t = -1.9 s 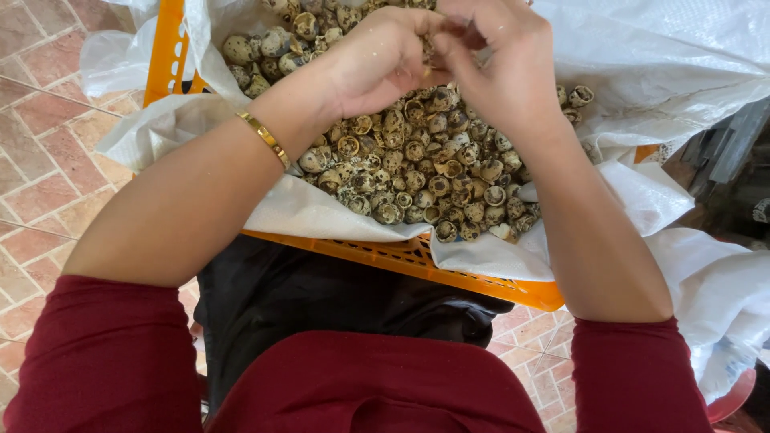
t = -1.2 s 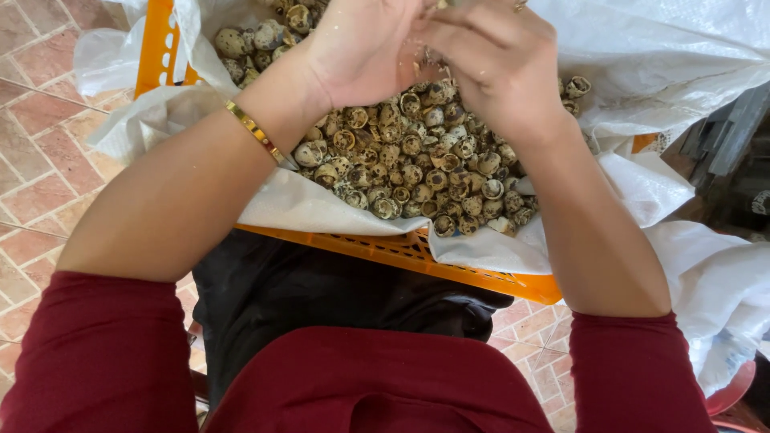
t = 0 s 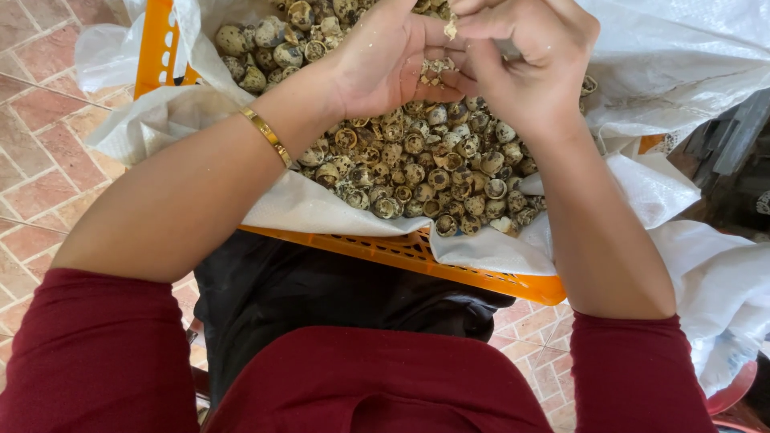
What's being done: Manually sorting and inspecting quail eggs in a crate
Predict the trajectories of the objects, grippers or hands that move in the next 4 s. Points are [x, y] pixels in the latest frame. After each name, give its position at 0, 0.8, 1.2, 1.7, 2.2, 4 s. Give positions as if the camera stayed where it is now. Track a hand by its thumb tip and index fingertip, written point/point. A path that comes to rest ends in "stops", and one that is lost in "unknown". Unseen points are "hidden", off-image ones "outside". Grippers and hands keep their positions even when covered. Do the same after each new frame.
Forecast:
left hand: outside/[494, 54] outside/[498, 66] outside/[500, 74] outside/[490, 67] outside/[484, 64] [419, 65]/[440, 75]
right hand: [476, 7]/[464, 36] [479, 39]/[488, 55] [475, 48]/[510, 84] [479, 7]/[445, 0] outside/[516, 60] outside/[470, 25]

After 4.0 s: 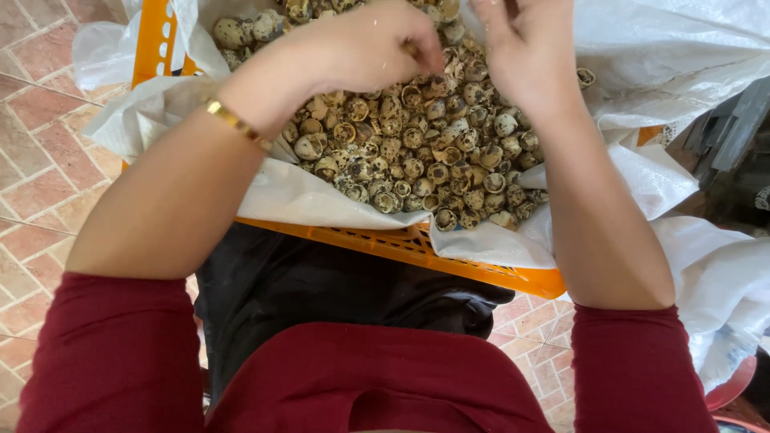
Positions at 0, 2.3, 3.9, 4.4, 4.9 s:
left hand: [419, 58]/[440, 68] outside outside/[400, 20] [442, 9]/[455, 17] [441, 5]/[444, 6]
right hand: outside/[470, 17] [403, 101]/[402, 94] [463, 1]/outside unknown

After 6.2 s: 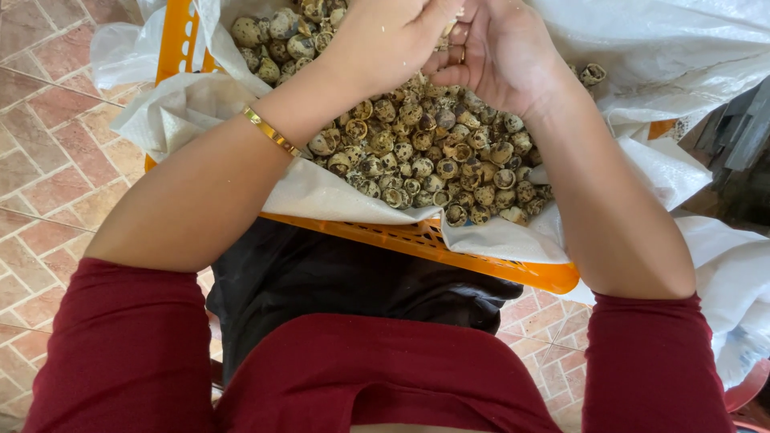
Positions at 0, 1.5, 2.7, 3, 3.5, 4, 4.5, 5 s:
handful of broken quail eggshells: hidden hidden [452, 4] [436, 13] [435, 57] [429, 43] [413, 52] [420, 52]
left hand: outside/[426, 27] [421, 107]/[394, 94] [430, 33]/[452, 38] [436, 9]/[461, 37] [465, 26]/[470, 46] outside/[470, 23] [465, 10]/[467, 28] outside/[417, 21]
right hand: outside/[418, 21] [416, 117]/[428, 79] [448, 14]/outside [435, 19]/[427, 17] outside outside outside outside

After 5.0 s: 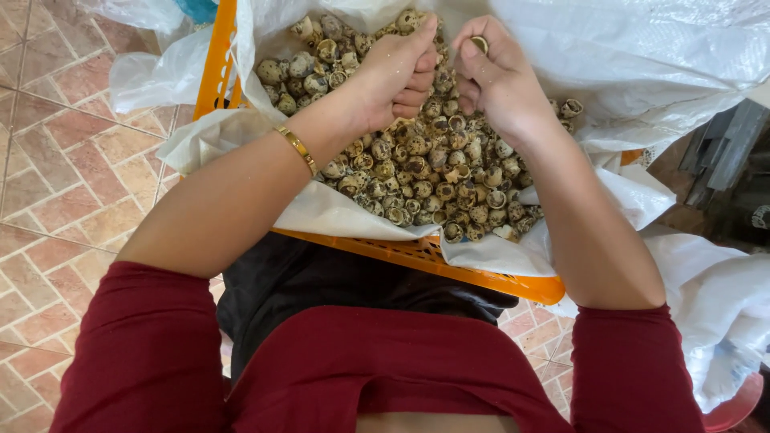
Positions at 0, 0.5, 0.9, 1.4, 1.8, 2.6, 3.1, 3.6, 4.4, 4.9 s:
handful of broken quail eggshells: [422, 91] [427, 90] [431, 90] [437, 69] [435, 73] [442, 66] [445, 71] hidden hidden hidden
left hand: [435, 15]/[420, 67] [434, 18]/[418, 69] [451, 60]/[452, 73] [450, 35]/[445, 67] [449, 51]/[452, 69] [456, 31]/[457, 61] [456, 38]/[451, 70] [429, 47]/[456, 51] [455, 48]/[440, 87] [444, 41]/[451, 67]
right hand: [460, 40]/[456, 49] [452, 48]/[452, 79] [481, 30]/[471, 64] [478, 27]/[463, 47] [474, 31]/[462, 70] [486, 21]/[466, 38] [477, 35]/[465, 73] [474, 39]/[450, 18] [475, 40]/[458, 83] [472, 34]/[445, 51]

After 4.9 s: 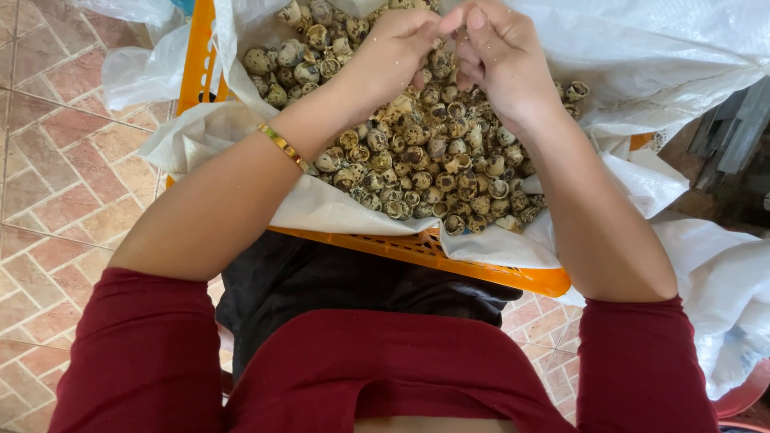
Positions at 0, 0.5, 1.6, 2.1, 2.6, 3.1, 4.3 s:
handful of broken quail eggshells: hidden hidden [430, 72] [432, 94] [430, 89] [424, 81] [420, 92]
left hand: [440, 21]/[448, 49] [442, 21]/[446, 53] [433, 73]/[453, 76] [422, 12]/[471, 64] [425, 1]/[473, 86] [441, 32]/[455, 36] [423, 7]/[463, 74]
right hand: [470, 12]/[441, 31] [466, 14]/[447, 17] [472, 26]/[443, 51] [434, 49]/[419, 46] [436, 53]/[446, 81] [429, 55]/[405, 52] [420, 72]/[465, 87]

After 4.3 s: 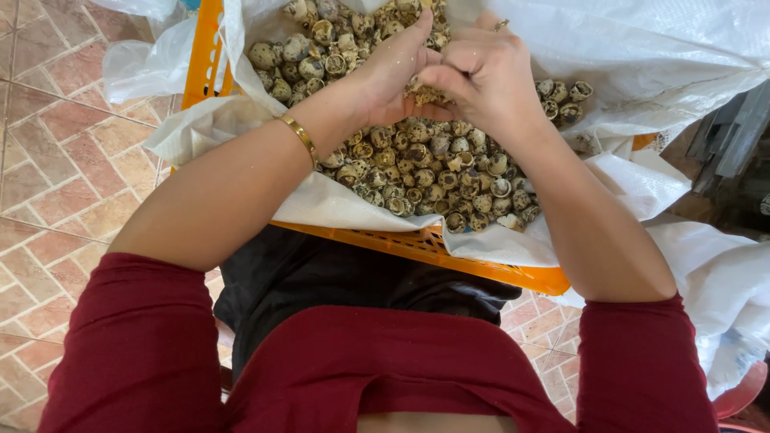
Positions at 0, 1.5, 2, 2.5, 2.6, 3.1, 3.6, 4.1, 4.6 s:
handful of broken quail eggshells: [425, 91] [424, 79] [428, 79] [417, 60] [420, 64] [433, 82] [494, 47] [497, 17] hidden
left hand: [430, 6]/[468, 74] outside/[465, 52] outside/[461, 43] outside/[433, 50] outside/[426, 49] outside outside/[472, 41] outside/[478, 59] outside/[478, 64]
right hand: [426, 71]/[470, 87] [429, 52]/[451, 62] [463, 33]/[473, 80] [456, 23]/outside [466, 9]/[408, 14] [428, 41]/[401, 49] outside/[471, 40] [486, 5]/[465, 9] [519, 5]/[484, 72]

